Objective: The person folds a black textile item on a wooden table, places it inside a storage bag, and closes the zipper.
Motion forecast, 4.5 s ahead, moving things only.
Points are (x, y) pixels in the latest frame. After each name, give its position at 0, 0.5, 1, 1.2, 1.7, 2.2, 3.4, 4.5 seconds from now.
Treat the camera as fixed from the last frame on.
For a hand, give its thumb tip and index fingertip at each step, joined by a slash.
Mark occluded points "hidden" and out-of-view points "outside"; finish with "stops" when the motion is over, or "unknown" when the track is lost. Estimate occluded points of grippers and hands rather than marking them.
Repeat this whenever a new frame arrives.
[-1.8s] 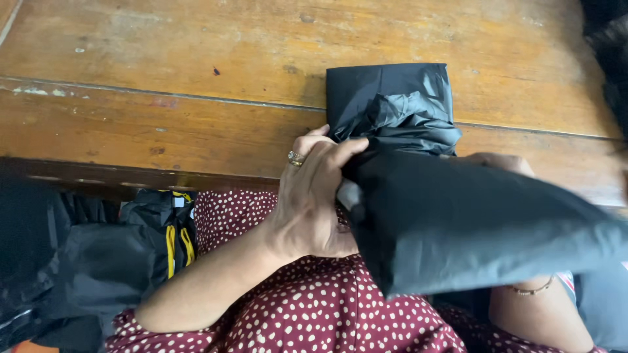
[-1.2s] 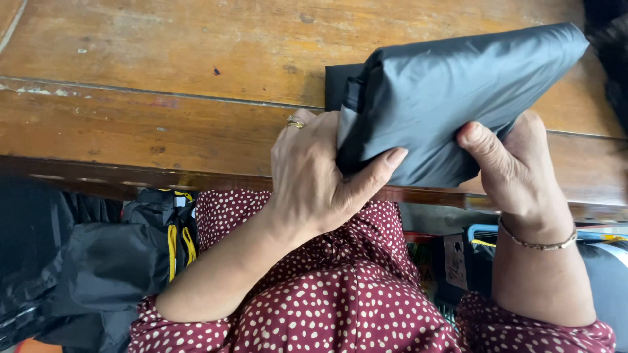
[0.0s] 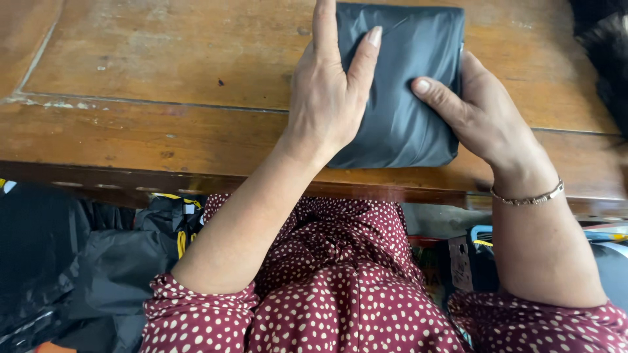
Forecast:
black folded textile: (394, 86) (392, 85) (392, 92) (392, 97) (391, 99) (408, 115) (394, 139) (391, 144)
left hand: (373, 35)/outside (365, 27)/(341, 9) (354, 32)/(339, 23) (350, 30)/(338, 32) (359, 41)/(328, 63) (375, 73)/(334, 29) (380, 223)/(359, 139) (367, 187)/(353, 192)
right hand: (418, 80)/(423, 61) (410, 60)/(442, 62) (357, 11)/(365, 40) (360, 21)/(371, 45) (359, 43)/(394, 63) (415, 103)/(399, 91) (403, 215)/(439, 127) (416, 200)/(408, 142)

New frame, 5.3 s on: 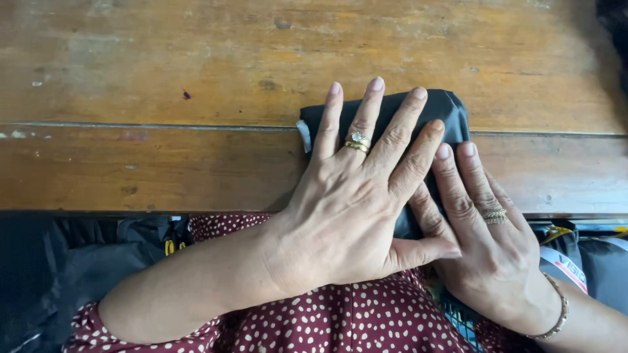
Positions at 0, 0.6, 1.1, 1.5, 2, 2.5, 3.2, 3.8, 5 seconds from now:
black folded textile: (391, 167) (392, 167) (392, 176) (388, 161) (358, 88) (303, 96) (330, 78) outside outside
left hand: (460, 253)/(440, 122) (456, 248)/(450, 129) (354, 209)/(323, 127) (369, 254)/(318, 134) (345, 141)/(312, 28) (314, 117)/outside (322, 126)/outside (336, 16)/outside (362, 59)/outside
right hand: (429, 235)/(412, 180) (418, 233)/(422, 187) (412, 243)/(435, 171) (400, 222)/(434, 163) (385, 234)/(457, 131) (297, 139)/outside (311, 157)/(355, 20) (337, 73)/outside outside

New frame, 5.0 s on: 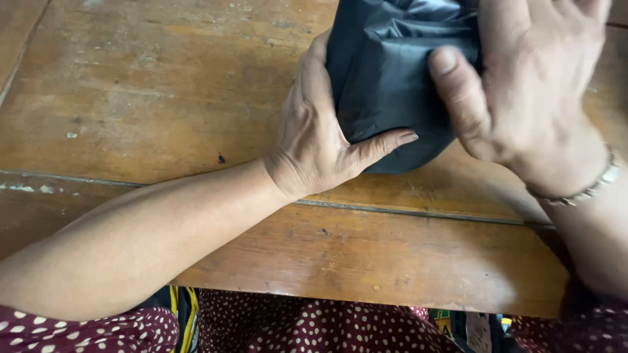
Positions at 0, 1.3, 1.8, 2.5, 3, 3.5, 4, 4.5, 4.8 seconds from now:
black folded textile: (402, 78) (410, 89) (412, 87) (413, 87) (409, 86) (413, 86) (412, 83) stops
left hand: (411, 140)/(334, 27) (426, 167)/(352, 40) (421, 155)/(351, 36) (421, 156)/(353, 46) (420, 152)/(353, 43) (425, 155)/(359, 38) (421, 150)/(353, 43) (414, 143)/(350, 45) (411, 142)/(353, 47)
right hand: (445, 54)/(483, 27) (469, 20)/(478, 37) (467, 29)/(489, 40) (402, 91)/(454, 25) (395, 80)/(469, 49) (419, 60)/(468, 28) (411, 74)/(473, 39) (375, 116)/(446, 3) (371, 102)/(447, 12)

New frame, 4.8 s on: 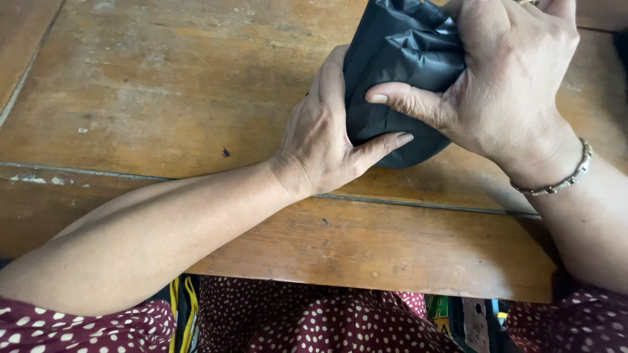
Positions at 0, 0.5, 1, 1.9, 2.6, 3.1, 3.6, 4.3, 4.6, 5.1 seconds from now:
black folded textile: (402, 80) (402, 80) (405, 79) (404, 80) (414, 77) (418, 75) (399, 54) (396, 64) (397, 66) (411, 99)
left hand: (406, 138)/(350, 50) (404, 124)/(357, 50) (400, 126)/(353, 49) (399, 139)/(354, 51) (404, 140)/(357, 41) (400, 131)/(357, 47) (378, 93)/outside (381, 102)/(315, 10) (382, 104)/outside (403, 172)/(366, 43)
right hand: (368, 101)/(437, 17) (371, 96)/(463, 48) (385, 143)/(443, 15) (375, 111)/(451, 34) (423, 142)/outside (430, 129)/(440, 22) (419, 89)/(425, 19) (410, 113)/(393, 50) unknown

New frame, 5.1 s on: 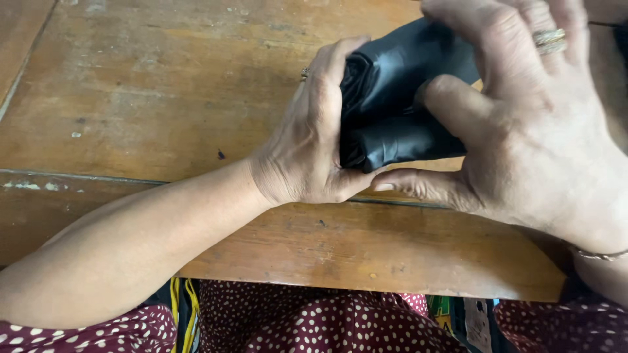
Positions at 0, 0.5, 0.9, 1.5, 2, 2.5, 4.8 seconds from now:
black folded textile: (407, 98) (410, 92) (414, 93) (415, 87) (406, 92) (413, 104) (433, 137)
left hand: (401, 172)/(361, 41) (387, 147)/(369, 58) (388, 159)/(371, 60) (392, 146)/(375, 65) (396, 149)/(370, 68) (407, 157)/(376, 90) (418, 170)/(403, 51)
right hand: (371, 192)/(438, 95) (368, 163)/(416, 106) (368, 173)/(427, 98) (359, 143)/(396, 59) (364, 154)/(395, 49) (392, 174)/(446, 60) (435, 13)/(492, 64)

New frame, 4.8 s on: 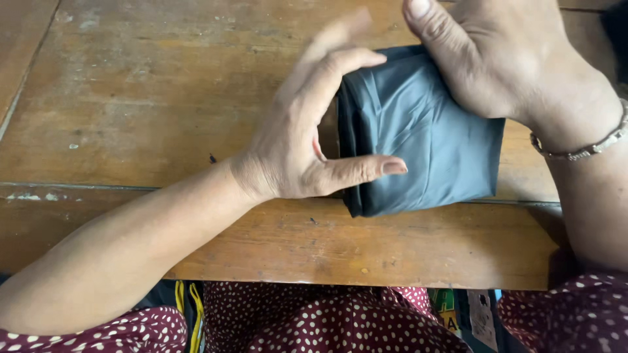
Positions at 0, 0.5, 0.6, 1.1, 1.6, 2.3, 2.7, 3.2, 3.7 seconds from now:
black folded textile: (420, 132) (417, 165) (420, 162) (397, 168) (402, 165) (415, 147) (414, 159) (413, 160) (417, 154)
left hand: (397, 165)/(376, 50) (363, 110)/(347, 100) (360, 113)/(353, 98) (349, 124)/(358, 94) (362, 127)/(358, 98) (383, 136)/(361, 100) (386, 147)/(364, 89) (394, 152)/(374, 89) (390, 148)/(373, 90)
right hand: (412, 11)/(474, 57) (373, 38)/(416, 85) (408, 5)/(404, 41) (367, 155)/(360, 65) (358, 186)/(378, 56) unknown

